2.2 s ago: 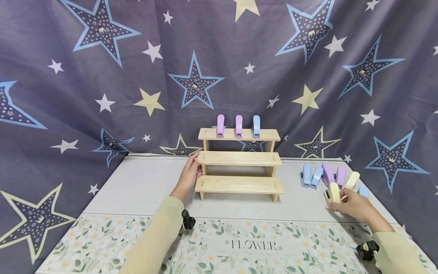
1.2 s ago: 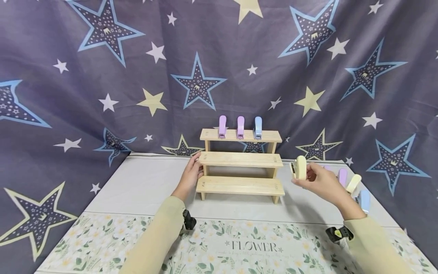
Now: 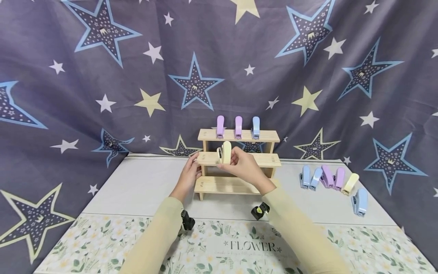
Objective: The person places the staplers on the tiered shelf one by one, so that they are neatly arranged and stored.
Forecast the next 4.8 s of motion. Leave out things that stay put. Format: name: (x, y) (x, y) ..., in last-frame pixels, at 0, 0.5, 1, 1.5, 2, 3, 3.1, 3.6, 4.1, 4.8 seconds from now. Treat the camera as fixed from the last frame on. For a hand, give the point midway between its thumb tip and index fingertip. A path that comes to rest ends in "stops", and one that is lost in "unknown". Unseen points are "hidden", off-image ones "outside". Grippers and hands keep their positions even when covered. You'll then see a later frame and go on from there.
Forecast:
pale yellow stapler: (225, 153) (215, 149) (212, 150) stops
right hand: (220, 163) (210, 157) (207, 158) (205, 158) (204, 157) (216, 159) (220, 159) (247, 167) (297, 177) (354, 191)

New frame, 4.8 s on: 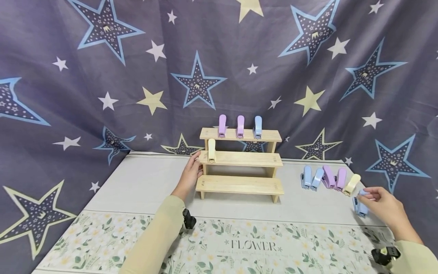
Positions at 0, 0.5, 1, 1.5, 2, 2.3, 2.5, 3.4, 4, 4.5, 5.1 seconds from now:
light blue stapler: (361, 203) (362, 203) (360, 200) (358, 198) (342, 182) (324, 174) (314, 169) (258, 156) (237, 153) (231, 152) (230, 151)

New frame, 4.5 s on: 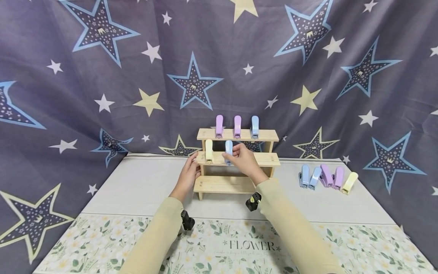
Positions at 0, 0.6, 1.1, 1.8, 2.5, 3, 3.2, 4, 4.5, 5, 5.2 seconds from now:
light blue stapler: (305, 176) (305, 176) (305, 176) (305, 176) (305, 176) (305, 176) (305, 176) (302, 175) (298, 177) (295, 179) (296, 179)
right hand: (224, 153) (223, 151) (225, 150) (242, 158) (282, 162) (297, 170) (300, 171) (297, 173) (292, 178) stops

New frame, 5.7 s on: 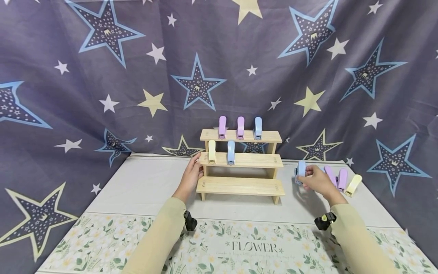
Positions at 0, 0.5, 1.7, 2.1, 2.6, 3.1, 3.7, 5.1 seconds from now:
light blue stapler: (300, 172) (296, 158) (253, 153) (251, 153) stops
right hand: (295, 174) (292, 160) (250, 155) (247, 155) (245, 154) (249, 154) (274, 159) (315, 180)

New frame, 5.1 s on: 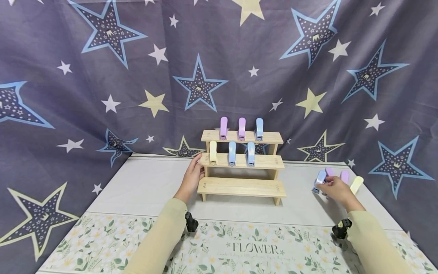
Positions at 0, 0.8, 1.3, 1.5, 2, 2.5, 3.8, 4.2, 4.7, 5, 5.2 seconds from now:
light blue stapler: (320, 180) (319, 180) (316, 182) (315, 181) (310, 170) (295, 160) (271, 155) stops
right hand: (316, 182) (314, 183) (311, 184) (309, 182) (305, 169) (292, 161) (268, 155) (268, 155) (270, 154) (280, 154) (289, 155)

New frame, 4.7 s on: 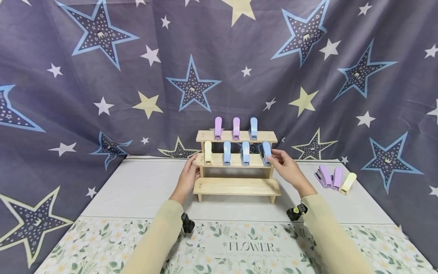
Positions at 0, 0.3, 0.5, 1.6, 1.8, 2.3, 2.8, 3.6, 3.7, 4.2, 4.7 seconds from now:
purple stapler: (324, 176) (324, 176) (324, 176) (322, 175) (323, 176) (319, 176) (312, 178) (309, 179) (308, 177) (295, 177) (276, 182)
right hand: (265, 153) (274, 153) (283, 153) (320, 170) (321, 171) (317, 175) (309, 179) (305, 179) (303, 178) (291, 179) (274, 185)

